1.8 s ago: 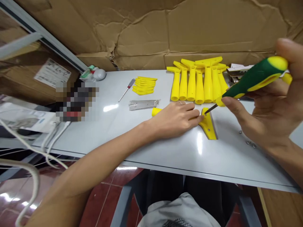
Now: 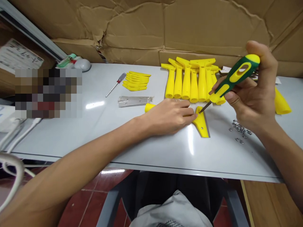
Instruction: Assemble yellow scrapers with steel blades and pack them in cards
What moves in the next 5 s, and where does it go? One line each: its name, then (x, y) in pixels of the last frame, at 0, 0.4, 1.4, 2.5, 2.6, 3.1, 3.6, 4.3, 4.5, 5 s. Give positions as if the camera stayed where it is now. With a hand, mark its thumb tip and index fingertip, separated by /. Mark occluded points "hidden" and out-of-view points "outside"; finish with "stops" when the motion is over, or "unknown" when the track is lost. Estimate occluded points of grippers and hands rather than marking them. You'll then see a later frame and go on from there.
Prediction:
green and yellow screwdriver: (229, 83) (226, 84) (232, 85) (229, 88) (229, 88) (247, 77) (228, 85) (231, 86) (228, 90) (232, 89)
yellow scraper with steel blade: (182, 116) (182, 115) (184, 117) (187, 120) (188, 119) (187, 118) stops
left hand: (191, 119)/(192, 118) (189, 117)/(194, 118) (191, 118)/(194, 119) (196, 122)/(198, 120) stops
right hand: (217, 105)/(249, 47) (213, 110)/(247, 49) (206, 108)/(255, 53) (211, 97)/(255, 49) (211, 97)/(255, 48) (226, 98)/(287, 31) (220, 99)/(247, 53) (228, 102)/(248, 52) (222, 102)/(238, 55) (215, 114)/(252, 55)

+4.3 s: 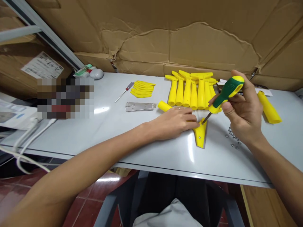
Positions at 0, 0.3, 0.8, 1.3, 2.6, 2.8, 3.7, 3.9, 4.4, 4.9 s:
left hand: (190, 124)/(197, 127) (190, 124)/(198, 127) (190, 124)/(198, 126) (194, 129)/(195, 128) (189, 123)/(196, 126) (189, 124)/(197, 126) (188, 122)/(197, 126) stops
right hand: (221, 111)/(233, 73) (216, 110)/(226, 75) (210, 120)/(235, 77) (209, 105)/(237, 80) (228, 107)/(243, 69) (224, 110)/(240, 70) (219, 115)/(241, 73) (220, 116)/(240, 73) (218, 116)/(240, 74) (215, 117)/(234, 80)

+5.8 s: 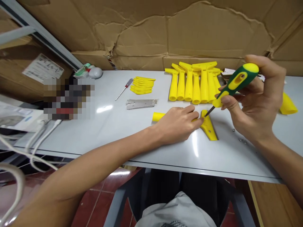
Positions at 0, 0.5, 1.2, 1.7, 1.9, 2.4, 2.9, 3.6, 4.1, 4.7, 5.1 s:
green and yellow screwdriver: (231, 87) (231, 87) (230, 89) (224, 92) (222, 92) (216, 113) stops
yellow scraper with steel blade: (188, 121) (188, 118) (187, 121) (188, 120) (185, 120) (185, 125) (181, 117) (183, 95) (175, 88) (178, 94) (171, 120)
black and white packaging card: hidden hidden hidden hidden hidden (243, 75) (243, 75) (240, 80) (238, 77) (217, 86) (215, 109)
left hand: (195, 123)/(199, 121) (198, 122)/(200, 118) (199, 125)/(199, 118) (200, 126)/(203, 118) (197, 125)/(201, 118) (197, 130)/(198, 126) (195, 115)/(193, 117) (195, 95)/(187, 98) (177, 62)/(179, 80) (177, 62)/(173, 73) (182, 101)/(175, 92)
right hand: (216, 106)/(248, 58) (217, 107)/(245, 60) (218, 99)/(240, 65) unknown

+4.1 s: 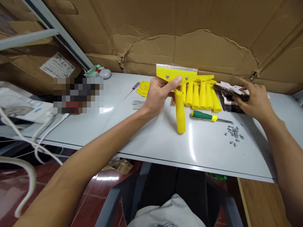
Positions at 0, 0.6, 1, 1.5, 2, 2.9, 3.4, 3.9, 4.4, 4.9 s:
yellow scraper with steel blade: (179, 95) (180, 100) (176, 123) (176, 106) (168, 86) (179, 88) (205, 99) (199, 100) (194, 106) (197, 112)
black and white packaging card: (231, 90) (212, 96) (212, 116) (211, 114) (204, 108) (207, 106) (227, 97) (219, 87) (205, 95) (209, 93)
left hand: (183, 76)/(182, 89) (183, 76)/(178, 82) (183, 106)/(178, 98) (168, 84)/(160, 83) (149, 73)/(143, 78) (165, 78)/(155, 83) (182, 98)/(170, 91) (185, 108)/(176, 97) (182, 108)/(183, 101) (181, 118)/(182, 113)
right hand: (233, 97)/(237, 80) (229, 92)/(236, 79) (222, 98)/(217, 99) (215, 100)/(217, 100) (219, 97)/(221, 104) (208, 108)/(221, 97) (220, 105)/(235, 80) (217, 114)/(210, 104) (212, 119)/(205, 108) (205, 123)/(197, 118)

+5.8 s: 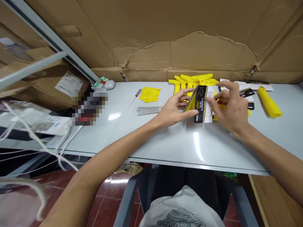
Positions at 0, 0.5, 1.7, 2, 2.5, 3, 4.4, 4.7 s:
yellow scraper with steel blade: (208, 106) (208, 100) (269, 101) (268, 101) (267, 101) (266, 100) stops
black and white packaging card: (204, 104) (199, 90) (263, 80) (260, 82) (260, 82) (260, 82) (260, 82) (257, 82)
left hand: (201, 113)/(197, 90) (191, 100)/(186, 91) (184, 100)/(190, 101) (185, 102)/(191, 104) (187, 108)/(195, 111) (188, 107)/(189, 98) (185, 104)/(189, 98) (185, 104)/(189, 98)
right hand: (208, 98)/(216, 84) (204, 107)/(203, 93) (263, 83)/(265, 81) (238, 91)/(246, 89) (234, 91)/(240, 86) (233, 89)/(239, 85) (256, 92)/(260, 93) unknown

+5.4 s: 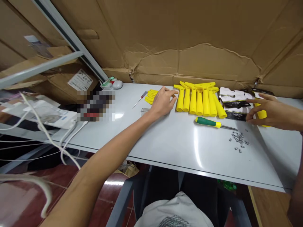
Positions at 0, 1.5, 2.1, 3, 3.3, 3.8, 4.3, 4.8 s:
green and yellow screwdriver: (214, 124) (214, 124) (214, 124) (214, 124) (214, 124) (214, 123) (225, 101) (239, 102)
yellow scraper handle without blade: (206, 99) (206, 97) (219, 78) (194, 100) (180, 111) (178, 133) (181, 135) (176, 134)
left hand: (175, 98)/(179, 93) (186, 105)/(188, 102) (192, 112)/(191, 102) (190, 91)/(190, 85) (190, 93)/(189, 95) (195, 131)/(193, 130) (197, 133)/(199, 124) (160, 113)/(159, 109)

